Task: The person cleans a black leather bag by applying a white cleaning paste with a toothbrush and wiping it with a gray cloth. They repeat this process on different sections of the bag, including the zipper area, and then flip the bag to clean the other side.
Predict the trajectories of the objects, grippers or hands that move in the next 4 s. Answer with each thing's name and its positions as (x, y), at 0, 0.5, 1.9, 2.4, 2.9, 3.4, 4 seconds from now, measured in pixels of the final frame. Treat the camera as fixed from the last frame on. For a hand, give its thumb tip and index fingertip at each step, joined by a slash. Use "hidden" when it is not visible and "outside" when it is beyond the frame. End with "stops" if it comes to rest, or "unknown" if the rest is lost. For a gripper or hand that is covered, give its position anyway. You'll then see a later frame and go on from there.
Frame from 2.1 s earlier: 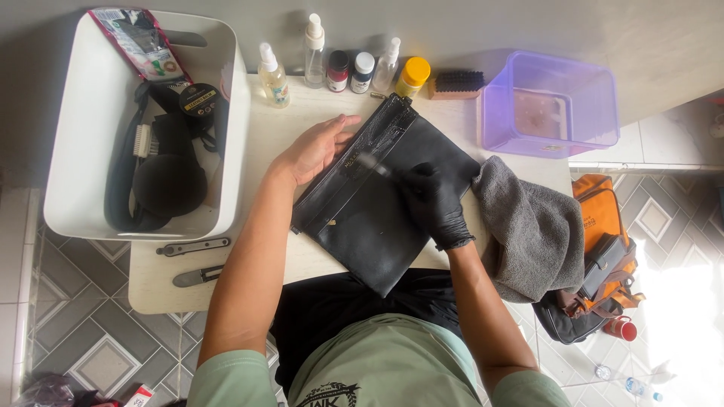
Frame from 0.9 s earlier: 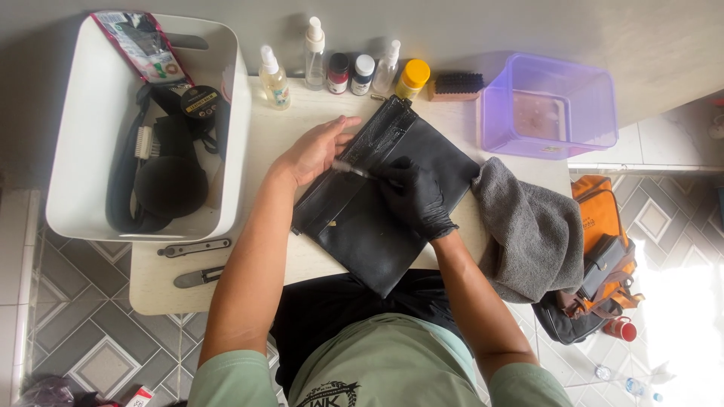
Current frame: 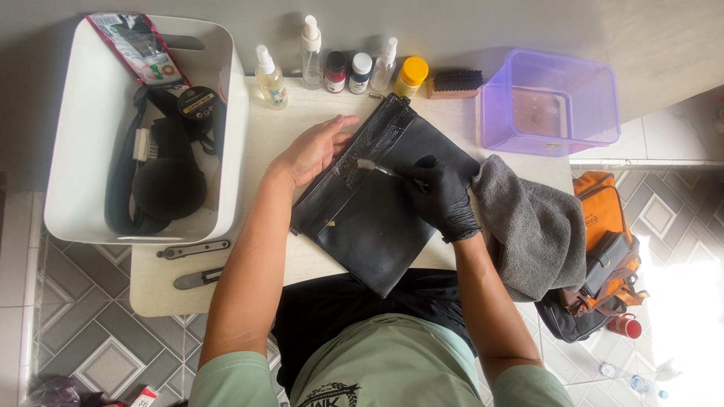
toothbrush: (391, 173) (397, 177) (429, 132) (409, 135) (425, 124) (402, 138) (388, 155)
right hand: (399, 188)/(395, 183) (411, 183)/(405, 174) (438, 142)/(435, 129) (414, 143)/(410, 129) (422, 134)/(419, 121) (400, 147)/(400, 139) (397, 171)/(390, 161)

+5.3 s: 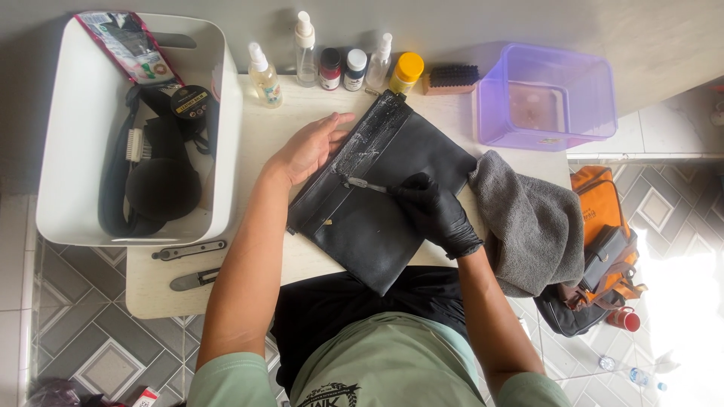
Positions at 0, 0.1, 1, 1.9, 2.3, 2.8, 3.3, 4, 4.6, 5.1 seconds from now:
toothbrush: (384, 190) (394, 177) (404, 166) (407, 151) (386, 165) (395, 147) (377, 161) (412, 147) (512, 114) (517, 117)
right hand: (400, 197)/(395, 190) (403, 196)/(398, 187) (414, 185)/(407, 171) (413, 167)/(409, 155) (402, 172)/(396, 161) (399, 164)/(394, 154) (386, 176)/(379, 165) (424, 163)/(418, 146) (521, 130)/(521, 115) (523, 134)/(528, 115)

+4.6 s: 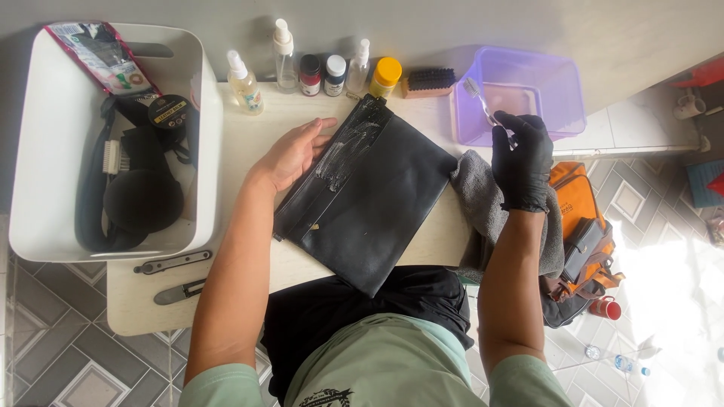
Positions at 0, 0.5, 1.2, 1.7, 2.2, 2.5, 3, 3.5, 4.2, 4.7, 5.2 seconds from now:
toothbrush: (489, 113) (494, 116) (502, 119) stops
gray cloth: (505, 220) (505, 220) (505, 217) (505, 217) (508, 220) (504, 223) (501, 222) (498, 218) (481, 224) (389, 214) (406, 198)
left hand: (315, 119)/(333, 119) (315, 119)/(334, 120) (321, 121)/(337, 120) (321, 127)/(336, 124) (323, 130)/(339, 123) (321, 135)/(341, 128) (324, 132)/(339, 124) (325, 137)/(347, 130) (323, 134)/(336, 122) (318, 128)/(338, 130) (321, 125)/(325, 141)
right hand: (498, 129)/(497, 114) (500, 133)/(504, 114) (483, 199)/(488, 180) (469, 202)/(477, 180) (469, 201)/(477, 180) (470, 202)/(474, 184) (471, 201)/(475, 183) (474, 201)/(475, 183) (455, 183)/(463, 204) (351, 201)/(356, 160) (348, 170)/(342, 139)

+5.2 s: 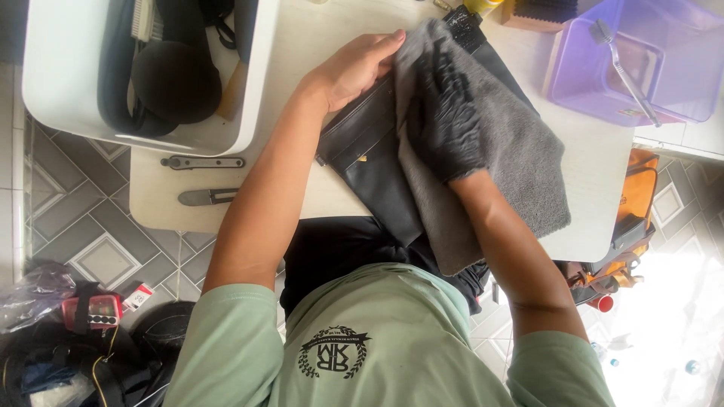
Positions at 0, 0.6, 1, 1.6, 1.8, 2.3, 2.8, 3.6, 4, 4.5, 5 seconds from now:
black leather bag: (425, 127) (428, 128) (431, 127) (420, 134) (421, 133) (423, 135) (423, 135) (415, 136) (417, 135) (419, 135) (414, 139)
gray cloth: (477, 149) (489, 155) (486, 154) (507, 141) (510, 140) (509, 142) (508, 144) (506, 142) (505, 139) (495, 145) (507, 145)
left hand: (403, 32)/(399, 55) (400, 28)/(419, 50) (401, 27)/(401, 60) (400, 37)/(411, 44) (401, 36)/(414, 43) (402, 35)/(414, 43) (403, 35)/(414, 43) (386, 36)/(398, 46) (392, 32)/(404, 45) (390, 40)/(403, 55) (385, 36)/(398, 48)
right hand: (417, 99)/(421, 57) (420, 93)/(417, 87) (410, 100)/(414, 59) (460, 58)/(467, 29) (474, 56)/(481, 31) (451, 73)/(477, 30) (439, 83)/(451, 41) (436, 82)/(446, 42) (438, 81)/(432, 65) (410, 94)/(411, 60) (449, 77)/(463, 41)

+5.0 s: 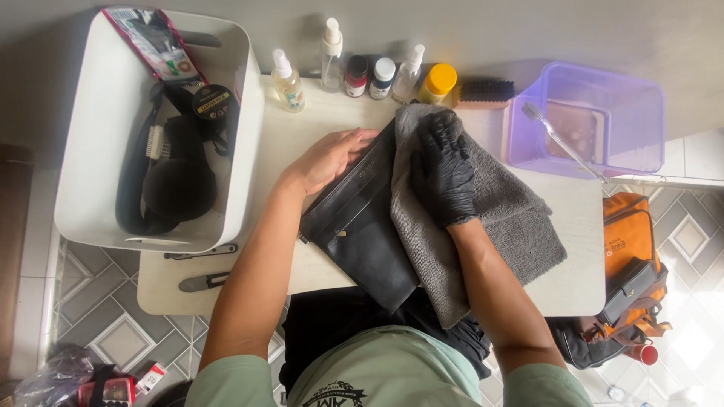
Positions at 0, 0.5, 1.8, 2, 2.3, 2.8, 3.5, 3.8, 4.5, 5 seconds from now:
black leather bag: (394, 208) (397, 208) (396, 206) (396, 206) (399, 207) (400, 206) (400, 207) (400, 209) (401, 212) (378, 215)
gray cloth: (471, 211) (458, 220) (460, 217) (463, 216) (484, 236) (541, 263) stops
left hand: (355, 128)/(371, 133) (360, 127)/(380, 130) (362, 126)/(384, 133) (355, 127)/(373, 134) (354, 128)/(371, 130) (354, 128)/(371, 130) (356, 130)/(372, 129) (366, 138)/(379, 132) (373, 153)/(384, 129) (394, 154)/(417, 138)
right hand: (413, 155)/(419, 127) (374, 192)/(359, 173) (381, 174)/(374, 158) (394, 165)/(391, 143) (415, 199)/(406, 176) (530, 213)/(538, 200) (557, 208)/(571, 193) (598, 189)/(605, 168) (492, 194)/(502, 164) (456, 252)/(463, 226)

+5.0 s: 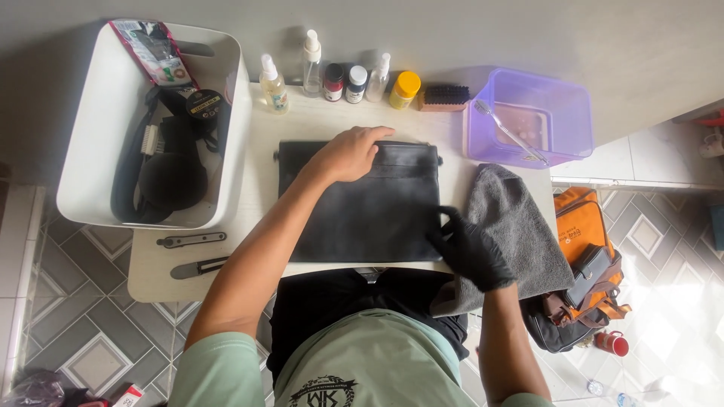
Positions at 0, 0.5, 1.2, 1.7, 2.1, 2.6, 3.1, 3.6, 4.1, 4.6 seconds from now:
black leather bag: (359, 201) (345, 194) (328, 199) (328, 194) (344, 189) stops
toothbrush: (508, 132) (508, 132) (508, 132) (508, 132) (508, 132) (508, 132) (504, 130) (540, 121) (569, 121) (554, 151)
left hand: (371, 145)/(390, 133) (391, 171)/(405, 163) (336, 154)/(339, 137) (351, 152)/(359, 139) (373, 152)/(381, 141) stops
right hand: (429, 233)/(434, 211) (391, 263)/(397, 229) (391, 259)/(392, 230) (381, 263)/(381, 240) (385, 253)/(387, 236) (493, 182)/(503, 164) (519, 128)/(520, 118) (542, 122)/(536, 116) (582, 136)/(569, 124) (577, 160)/(565, 149)

